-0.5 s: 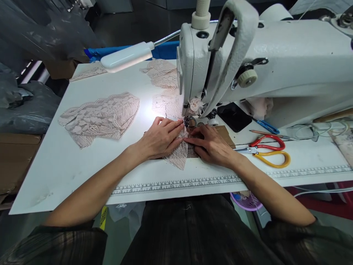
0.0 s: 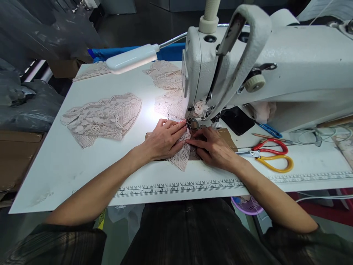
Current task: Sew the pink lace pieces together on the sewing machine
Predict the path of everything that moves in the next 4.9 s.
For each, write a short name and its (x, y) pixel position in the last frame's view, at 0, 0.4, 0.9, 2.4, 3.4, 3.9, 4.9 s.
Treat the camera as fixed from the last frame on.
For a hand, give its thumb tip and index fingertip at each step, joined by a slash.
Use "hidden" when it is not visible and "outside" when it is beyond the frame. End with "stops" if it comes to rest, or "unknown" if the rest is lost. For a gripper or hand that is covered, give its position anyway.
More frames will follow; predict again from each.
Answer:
pink lace piece: (178, 146) (178, 146) (178, 145) (177, 136) (176, 135) stops
left hand: (185, 143)/(188, 131) (186, 143)/(188, 131) (185, 144)/(188, 136) (171, 127)/(173, 118) (185, 147)/(182, 148) (186, 152)/(183, 152) (186, 150)/(185, 152)
right hand: (196, 148)/(185, 144) (196, 148)/(185, 145) (196, 147)/(186, 142) (206, 135)/(202, 128) (191, 152)/(189, 152) (199, 144)/(194, 143) (203, 137)/(195, 131)

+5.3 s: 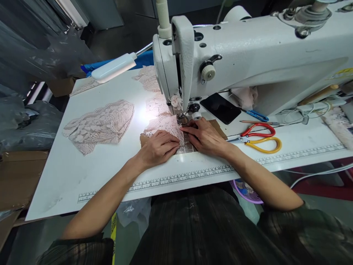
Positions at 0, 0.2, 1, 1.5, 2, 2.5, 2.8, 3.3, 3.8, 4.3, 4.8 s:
pink lace piece: (169, 129) (169, 130) (166, 128) (164, 126) (164, 124) (163, 121) (163, 120) (162, 118) (160, 115) stops
left hand: (179, 147)/(180, 148) (179, 148)/(180, 148) (176, 151)/(179, 147) (177, 152)/(179, 140) (178, 146)/(180, 135) (178, 144)/(179, 131) (177, 143)/(179, 129) (178, 141)/(178, 126) (177, 139)/(176, 123) (175, 135)/(178, 126) (175, 135)/(178, 125)
right hand: (189, 136)/(180, 130) (189, 136)/(180, 130) (190, 139)/(179, 135) (188, 136)/(179, 129) (187, 137)/(179, 132) (186, 137)/(179, 132) (186, 134)/(179, 128) (190, 132)/(184, 124) (187, 126)/(187, 122) (192, 115)/(192, 122) (193, 115)/(192, 120)

